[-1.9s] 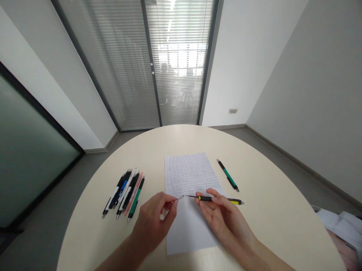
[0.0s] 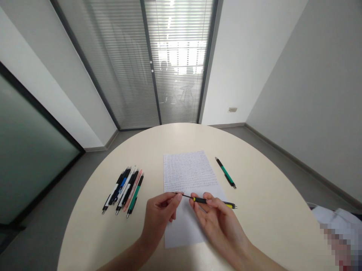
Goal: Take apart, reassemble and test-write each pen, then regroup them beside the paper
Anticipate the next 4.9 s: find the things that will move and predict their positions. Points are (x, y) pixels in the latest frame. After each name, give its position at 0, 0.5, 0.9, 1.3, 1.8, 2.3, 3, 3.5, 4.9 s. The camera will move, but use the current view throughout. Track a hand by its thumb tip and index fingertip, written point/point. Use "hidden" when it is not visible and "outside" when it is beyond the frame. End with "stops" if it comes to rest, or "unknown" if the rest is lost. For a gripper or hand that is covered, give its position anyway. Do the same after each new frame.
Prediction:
yellow and black pen barrel: (215, 203) (218, 200) (218, 201) (217, 202) (217, 201) (218, 207) (194, 215) stops
thin black ink refill: (186, 196) (173, 189) (184, 212) (183, 212) (183, 212) stops
left hand: (181, 195)/(184, 201) (173, 189)/(174, 194) (184, 206)/(183, 214) (182, 205)/(180, 215) (182, 206)/(179, 215) (188, 225)/(184, 233) (197, 243)/(200, 244) (196, 243)/(201, 239) (186, 267)/(175, 270)
right hand: (205, 201)/(207, 198) (208, 199)/(212, 197) (208, 200)/(212, 197) (209, 201)/(211, 198) (209, 200)/(211, 198) (200, 205)/(192, 205) (196, 210)/(184, 202) (196, 213)/(182, 201) (188, 211)/(199, 218)

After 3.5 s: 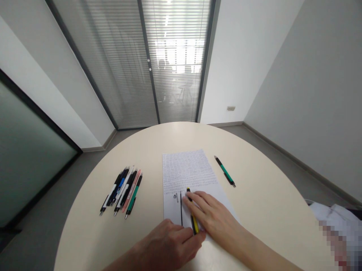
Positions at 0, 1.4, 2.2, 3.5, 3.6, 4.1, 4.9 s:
yellow and black pen barrel: (193, 215) (192, 214) (199, 206) (198, 212) (198, 215) (193, 224) (199, 217)
thin black ink refill: (182, 210) (182, 210) (181, 206) (178, 198) (168, 201) (173, 199) (198, 197)
left hand: (197, 243)/(202, 238) (187, 266)/outside (181, 215)/(180, 221) (178, 203)/(182, 200) (173, 201)/(176, 199) (178, 204)/(180, 203) (178, 201)/(186, 200)
right hand: (197, 212)/(183, 200) (188, 210)/(199, 217) (198, 207)/(206, 218) (200, 216)/(205, 228) (199, 218)/(203, 230) (195, 226)/(198, 237) (200, 220)/(204, 232)

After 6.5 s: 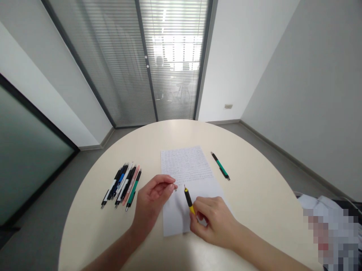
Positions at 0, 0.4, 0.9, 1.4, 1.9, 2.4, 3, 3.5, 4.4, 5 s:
yellow and black pen barrel: (192, 209) (190, 212) (190, 212) (190, 212) (190, 210) (192, 207) (191, 208) (190, 210) (195, 195) (195, 195)
small metal pen spring: (175, 188) (179, 187) (180, 190) (180, 191) (183, 190) (185, 186) (182, 188) hidden hidden hidden
silver pen tip cone: hidden hidden hidden hidden hidden (170, 192) (176, 185) (179, 189) (176, 188) (175, 187)
left hand: (173, 186)/(174, 184) (176, 185)/(175, 183) (177, 187)/(178, 186) (179, 189)/(177, 181) (179, 187)/(182, 186) (171, 194)/(177, 190) (176, 185)/(177, 182) (180, 189)/(181, 186) (179, 188)/(177, 185) (178, 189)/(176, 184)
right hand: (194, 214)/(199, 222) (193, 219)/(198, 226) (193, 219)/(197, 226) (193, 219)/(197, 226) (193, 215)/(197, 223) (195, 212)/(199, 221) (194, 214)/(199, 222) (193, 217)/(197, 223) (196, 194)/(197, 203) (192, 196)/(194, 196)

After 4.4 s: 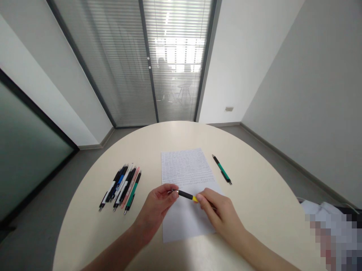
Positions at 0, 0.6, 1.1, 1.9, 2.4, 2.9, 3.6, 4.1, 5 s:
yellow and black pen barrel: (196, 199) (196, 200) (196, 198) (192, 192) (191, 193) (194, 185) (208, 177) (212, 184) (200, 180)
silver pen tip cone: (176, 192) (175, 191) (174, 190) (170, 185) (169, 186) (172, 189) (187, 180) (193, 196) hidden
left hand: (180, 192)/(177, 188) (178, 193)/(176, 187) (177, 191)/(175, 186) (173, 187)/(171, 182) (172, 186)/(169, 183) (177, 190)/(173, 187) (184, 221)/(188, 226) stops
right hand: (197, 198)/(198, 207) (193, 201)/(195, 200) (194, 198)/(192, 201) (196, 197)/(195, 189) (196, 198)/(196, 194) (206, 180)/(201, 179) (224, 170)/(216, 170) (213, 170)/(207, 174) (183, 183)/(185, 182)

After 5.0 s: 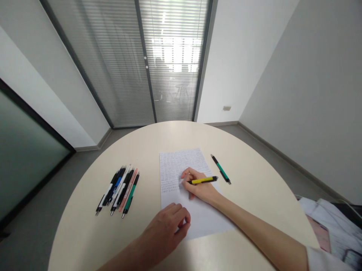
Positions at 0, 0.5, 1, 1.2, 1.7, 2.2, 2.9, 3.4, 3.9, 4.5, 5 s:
yellow and black pen barrel: (199, 181) (197, 179) (197, 180) (197, 180) (202, 191) (195, 188) (190, 188) (232, 154) (229, 160) (225, 167) (226, 168)
silver pen tip cone: hidden hidden hidden hidden (180, 200) (172, 191) (169, 184) (217, 147) (217, 150) (217, 155) (217, 155)
green and black pen: (131, 195) (131, 195) (131, 195) (131, 195) (131, 195) (131, 195) (131, 195) (131, 195) (131, 195) (131, 195) (142, 193)
left hand: (183, 223)/(188, 227) (183, 223)/(188, 229) (183, 223)/(188, 228) (183, 224)/(188, 228) (184, 202)/(177, 201) (175, 191)/(170, 198) (172, 188)/(170, 184) (183, 200)/(180, 191) (192, 221)/(193, 215) (191, 218)/(191, 215) (155, 185)/(159, 184)
right hand: (182, 184)/(184, 183) (182, 179)/(189, 187) (182, 181)/(190, 188) (183, 178)/(191, 185) (179, 189)/(187, 196) (213, 176)/(198, 182) (201, 185)/(192, 184) (237, 157)/(236, 157) unknown

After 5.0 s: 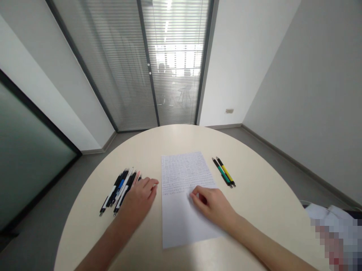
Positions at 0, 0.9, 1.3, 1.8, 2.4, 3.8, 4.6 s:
green and black pen: (143, 195) (162, 191) (189, 195) (191, 188) (194, 191) (198, 192) (198, 192)
left hand: (155, 187)/(159, 187) (156, 185)/(153, 183) (177, 192)/(176, 196) (177, 193)/(175, 189) (180, 196)/(178, 197) (177, 199)/(177, 192) (178, 198)/(175, 189)
right hand: (192, 193)/(193, 199) (189, 198)/(189, 203) (188, 200)/(186, 191) (191, 187)/(189, 189) stops

